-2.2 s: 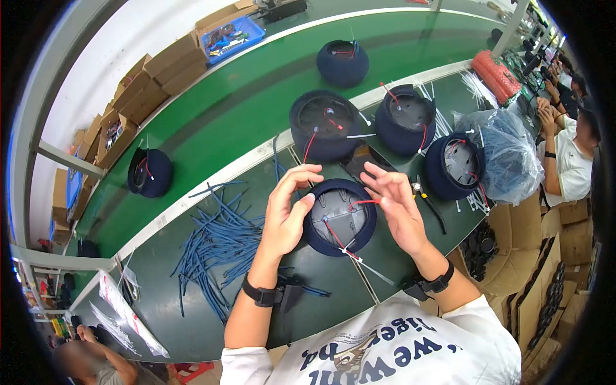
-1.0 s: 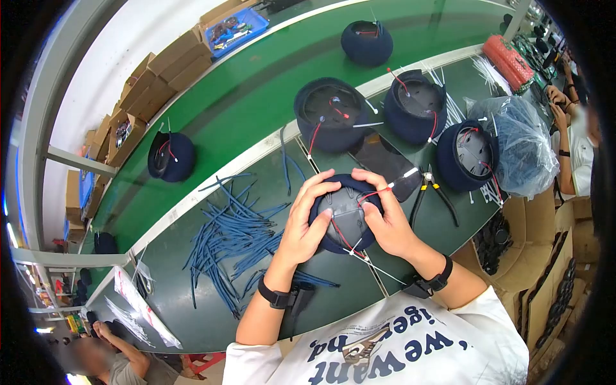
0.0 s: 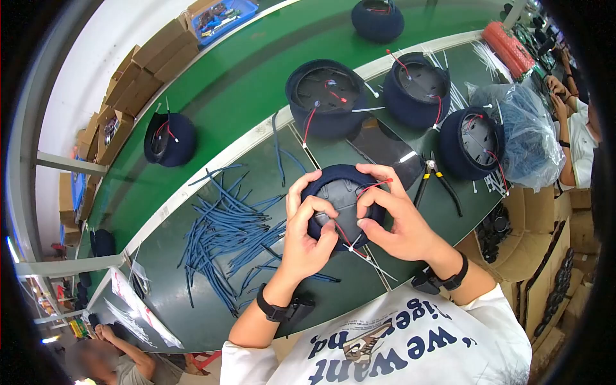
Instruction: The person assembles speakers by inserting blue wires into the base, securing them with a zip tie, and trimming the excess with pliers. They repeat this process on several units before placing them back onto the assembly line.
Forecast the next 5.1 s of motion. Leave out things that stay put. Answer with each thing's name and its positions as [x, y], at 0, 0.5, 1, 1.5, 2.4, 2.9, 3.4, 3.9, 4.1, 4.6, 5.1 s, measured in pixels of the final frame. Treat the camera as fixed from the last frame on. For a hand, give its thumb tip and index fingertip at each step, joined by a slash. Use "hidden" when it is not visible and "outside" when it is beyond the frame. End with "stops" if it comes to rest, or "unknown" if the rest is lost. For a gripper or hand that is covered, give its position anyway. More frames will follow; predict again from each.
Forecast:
navy fabric-covered speaker: [343, 206] [343, 205] [342, 208] [341, 214] [341, 214] [341, 214] [356, 234] [361, 218] [360, 215] [360, 211] [353, 212]
thin blue wire sleeve: hidden hidden hidden hidden [351, 254] [349, 247] [411, 235] [391, 258] [390, 253] [392, 248] [384, 253]
left hand: [334, 224]/[333, 219] [347, 256]/[355, 251] [348, 247]/[354, 237] [255, 222]/[251, 212] [328, 224]/[330, 214] [341, 232]/[338, 224] [338, 278]/[337, 211] [340, 262]/[363, 224] [343, 258]/[364, 222] [348, 253]/[359, 217] [347, 252]/[351, 214]
right hand: [357, 226]/[366, 219] [369, 263]/[376, 258] [381, 256]/[389, 250] [390, 240]/[397, 236] [419, 191]/[395, 177] [355, 228]/[352, 220] [396, 232]/[393, 224] [377, 257]/[377, 252] [373, 253]/[373, 246] [373, 245]/[372, 241] [369, 252]/[363, 241]

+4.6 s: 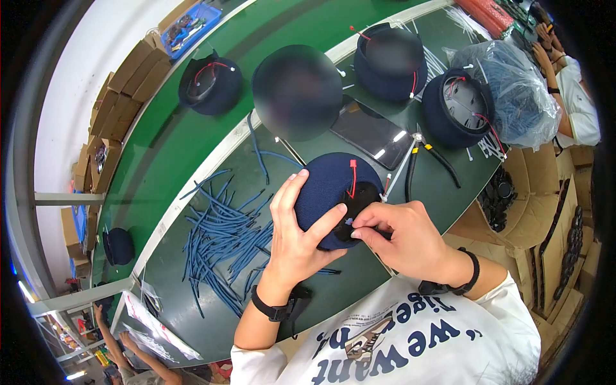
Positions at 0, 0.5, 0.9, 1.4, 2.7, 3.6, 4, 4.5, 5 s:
navy fabric-covered speaker: [339, 198] [330, 201] [149, 159] [139, 125] stops
navy fabric-covered speaker: [210, 85] [210, 85] [210, 85] [218, 54] [313, 174] [312, 172] [312, 172] [313, 185] [315, 188]
thin blue wire sleeve: [381, 233] [371, 241] [140, 145] [148, 88] stops
left hand: [343, 243]/[342, 205] [340, 243]/[332, 202] [187, 159]/[150, 160] [246, 79]/[215, 83] [338, 232]/[342, 220] [343, 231]/[346, 221] [345, 233]/[348, 219] [282, 181]/[261, 167] [284, 151]/[282, 151]
right hand: [364, 232]/[362, 228] [360, 241]/[351, 230] [347, 235]/[345, 231] [352, 231]/[349, 225] [369, 223]/[364, 215] [363, 223]/[356, 215] [359, 220]/[358, 215] [367, 165]/[370, 150] [313, 150]/[322, 140]

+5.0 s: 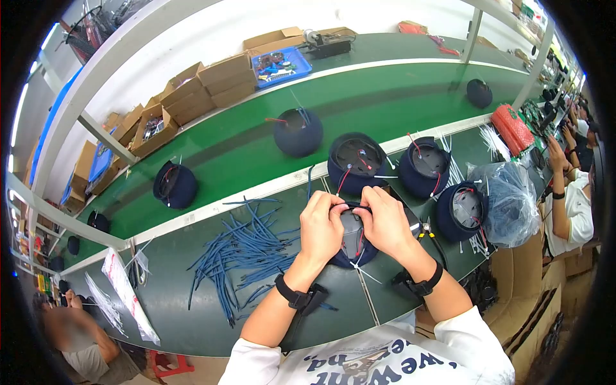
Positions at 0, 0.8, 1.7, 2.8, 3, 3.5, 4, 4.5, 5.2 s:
left hand: [339, 204]/[339, 203] [342, 273]/[336, 201] [351, 259]/[348, 218] [348, 238]/[348, 211] [351, 246]/[350, 214] [350, 285]/[363, 270] [359, 274]/[362, 262] [356, 221]/[359, 210] [368, 231]/[372, 222]
right hand: [358, 210]/[368, 205] [368, 266]/[383, 201] [364, 262]/[366, 208] [368, 231]/[361, 211] [370, 230]/[360, 215] [370, 287]/[382, 273] [377, 284]/[382, 278] [366, 235]/[375, 230] [369, 239]/[379, 246]

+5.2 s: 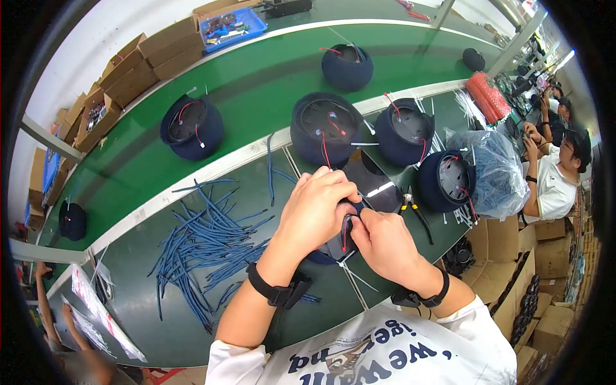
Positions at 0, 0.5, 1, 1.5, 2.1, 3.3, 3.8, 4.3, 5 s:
navy fabric-covered speaker: [334, 229] [332, 228] [339, 222] [345, 229] [349, 225] [334, 228] [335, 229] [333, 234] [333, 234]
left hand: [349, 211]/[352, 200] [297, 248]/[306, 227] [318, 246]/[307, 242] [303, 227]/[289, 198] [322, 254]/[322, 239] [301, 208]/[307, 186] [330, 271]/[308, 196] [234, 242]/[229, 209] [215, 200]/[214, 187]
right hand: [352, 221]/[363, 227] [349, 231]/[369, 229] [326, 261]/[335, 249] [336, 259]/[347, 245] [356, 269]/[371, 237] [348, 203]/[348, 196] [347, 267]/[347, 194] [371, 252]/[383, 182] [343, 281]/[312, 278]

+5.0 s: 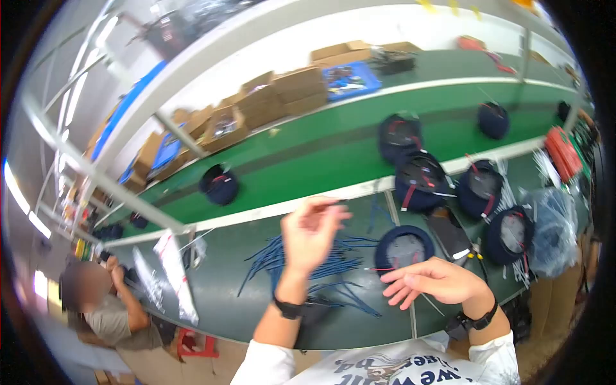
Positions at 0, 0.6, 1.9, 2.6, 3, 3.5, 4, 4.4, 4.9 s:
navy fabric-covered speaker: [404, 252] [404, 252] [415, 266] [420, 247] [428, 244] [433, 242] [435, 237] [434, 229] [355, 152]
navy fabric-covered speaker: [400, 138] [400, 138] [400, 138] [400, 138] [400, 138] [400, 138] [400, 138] [400, 138] [467, 125]
thin blue wire sleeve: [333, 204] [418, 230] [433, 290] [438, 289] [434, 278] [434, 283] [435, 277] [419, 272] hidden
left hand: [336, 208]/[337, 200] [411, 224]/[420, 221] [386, 305]/[410, 254] [402, 279]/[415, 256] [406, 278]/[416, 252] [406, 273]/[415, 252] [404, 270]/[413, 251] [400, 266]/[406, 236] [355, 169]/[316, 147]
right hand: [403, 279]/[382, 280] [468, 218]/[445, 209] [428, 290]/[429, 281] [428, 282]/[428, 277] [422, 280]/[423, 277] [424, 279]/[421, 277] [423, 275]/[425, 265] [424, 274]/[427, 250] [457, 136]/[482, 107]

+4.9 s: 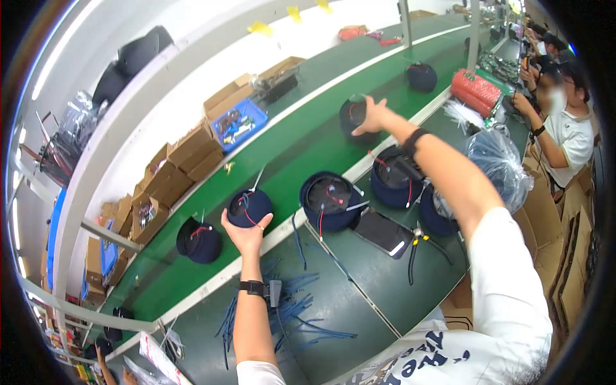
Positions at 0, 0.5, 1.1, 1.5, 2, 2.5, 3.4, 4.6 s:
navy fabric-covered speaker: [249, 210] [265, 201] stops
navy fabric-covered speaker: [360, 119] [368, 118] [423, 143] stops
navy fabric-covered speaker: [199, 242] [203, 235] [223, 249] [347, 297] [344, 275] stops
left hand: [267, 215]/[224, 209] [223, 237]/[186, 232] [242, 266]/[197, 225] [340, 323]/[343, 267] [360, 320]/[362, 309] [357, 307]/[360, 302] [366, 307]/[368, 298] [352, 305]/[321, 247]
right hand: [354, 135]/[370, 94] [357, 129]/[370, 89] [421, 165]/[430, 119] [398, 287]/[388, 277] [377, 302]/[373, 298] [381, 303]/[381, 296] [373, 301]/[375, 299] [363, 305]/[357, 237]

